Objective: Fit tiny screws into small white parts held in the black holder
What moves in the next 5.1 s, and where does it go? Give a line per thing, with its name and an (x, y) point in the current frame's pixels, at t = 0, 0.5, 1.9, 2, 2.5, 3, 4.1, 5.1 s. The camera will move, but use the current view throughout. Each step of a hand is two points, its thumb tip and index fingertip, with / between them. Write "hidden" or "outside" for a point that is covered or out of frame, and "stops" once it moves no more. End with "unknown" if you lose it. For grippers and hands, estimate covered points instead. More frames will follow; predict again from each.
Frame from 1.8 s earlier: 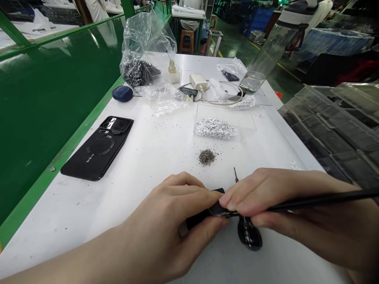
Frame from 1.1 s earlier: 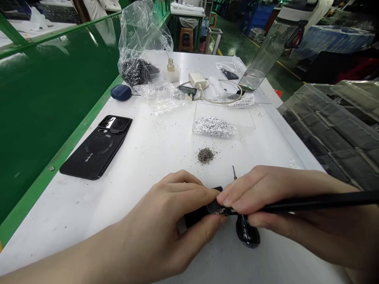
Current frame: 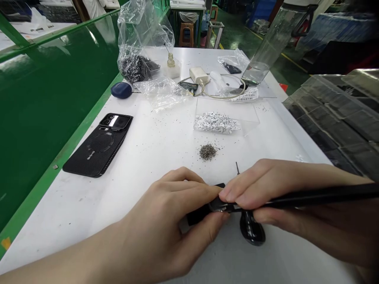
black tweezers: (308, 197) (307, 195) (337, 194) (336, 194) (334, 188) (333, 190) (317, 201) (339, 172)
left hand: (221, 211)/(221, 230) (222, 211)/(223, 226) (222, 210)/(225, 222) (220, 210)/(224, 222) (220, 210)/(222, 225) (220, 211)/(220, 225) (222, 211)/(223, 225) (219, 208)/(232, 206)
right hand: (244, 217)/(240, 216) (246, 218)/(239, 211) (248, 225)/(238, 219) (249, 227)/(238, 221) (250, 221)/(242, 216) (251, 226)/(241, 220) (247, 229)/(236, 220) (265, 169)/(268, 172)

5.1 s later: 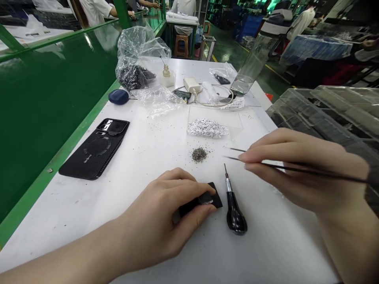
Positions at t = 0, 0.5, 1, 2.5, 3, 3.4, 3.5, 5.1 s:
black tweezers: (290, 166) (254, 187) stops
black-handled screwdriver: (233, 207) (233, 207) (238, 209) hidden hidden hidden hidden (245, 203)
black holder with flat base: (201, 201) (203, 200) (196, 283) outside outside outside outside (203, 211)
left hand: (208, 203)/(219, 201) (209, 202)/(215, 205) outside outside outside outside outside (214, 118)/(201, 116)
right hand: (244, 168)/(244, 169) (252, 158)/(235, 157) (225, 194)/(224, 180) unknown

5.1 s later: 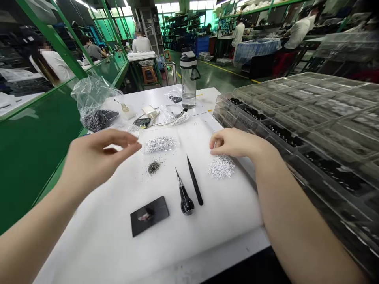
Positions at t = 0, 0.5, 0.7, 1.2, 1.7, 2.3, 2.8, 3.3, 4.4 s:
black tweezers: (195, 181) (195, 181) (195, 181) (195, 181) (195, 181) (195, 181) (195, 181) (195, 184) (173, 156)
small white part: hidden hidden hidden hidden (139, 207) (142, 210) (149, 219) stops
left hand: (142, 146)/(137, 146) (144, 137)/(146, 137) (150, 201)/(156, 192) (152, 211)/(156, 205) (153, 208)/(157, 209) (150, 215)/(159, 214) (150, 219)/(163, 211) (152, 220)/(166, 212) (151, 222)/(165, 208)
right hand: (209, 152)/(211, 151) (208, 154)/(210, 153) (210, 152)/(210, 153) (149, 188)/(135, 188) (144, 203)/(135, 212) (142, 212)/(152, 207) (183, 164)/(190, 162) (184, 169)/(193, 164) (155, 159)/(153, 159)

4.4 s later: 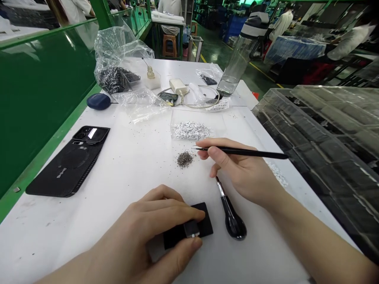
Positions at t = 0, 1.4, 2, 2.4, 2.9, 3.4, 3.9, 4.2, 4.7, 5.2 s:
black tweezers: (242, 152) (233, 156) (233, 154) (236, 153) (260, 187) (259, 193) (257, 198) (254, 199) (257, 197) (249, 192)
small white part: (195, 235) hidden hidden hidden (192, 228) stops
right hand: (203, 149)/(195, 147) (200, 162)/(199, 162) (200, 161)/(199, 161) (201, 159)/(201, 158) (219, 225)/(215, 222) (211, 237)/(209, 233) (210, 231)/(203, 235) (209, 235)/(206, 237) (207, 234)/(203, 238) (206, 235)/(203, 232)

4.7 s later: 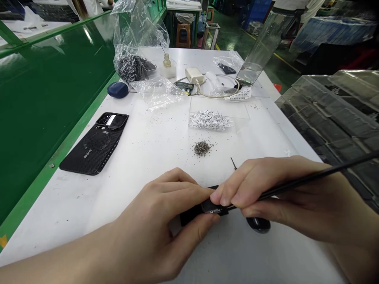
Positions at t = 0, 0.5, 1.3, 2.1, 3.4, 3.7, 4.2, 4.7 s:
black tweezers: (296, 182) (289, 176) (289, 171) (298, 184) (258, 147) (261, 148) (254, 149) (256, 148)
left hand: (211, 213)/(218, 224) (210, 215)/(216, 231) (212, 213)/(221, 213) (215, 212)/(226, 214) (205, 218)/(244, 191) (208, 216)/(237, 190) (216, 221)/(232, 200) (213, 222)/(237, 195)
right hand: (232, 217)/(233, 218) (233, 217)/(233, 212) (236, 208)/(236, 206) (235, 216)/(233, 218) (216, 155)/(212, 153) stops

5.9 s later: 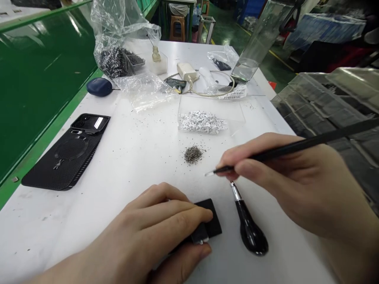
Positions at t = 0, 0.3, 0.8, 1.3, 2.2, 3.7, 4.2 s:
black tweezers: (290, 148) hidden hidden (324, 232) hidden hidden hidden
black holder with flat base: (198, 226) (196, 229) (195, 231) (193, 234) (191, 233) (192, 232) (192, 229)
left hand: (202, 236)/(218, 232) (196, 240)/(223, 245) (202, 239)/(211, 252) (201, 241)/(211, 264) (202, 241)/(215, 248) (203, 243)/(208, 256) (203, 241)/(217, 240)
right hand: (223, 167)/(226, 169) (238, 265)/(250, 263) (229, 262)/(231, 253) (230, 250)/(225, 271) (229, 263)/(225, 278) (229, 267)/(220, 270) unknown

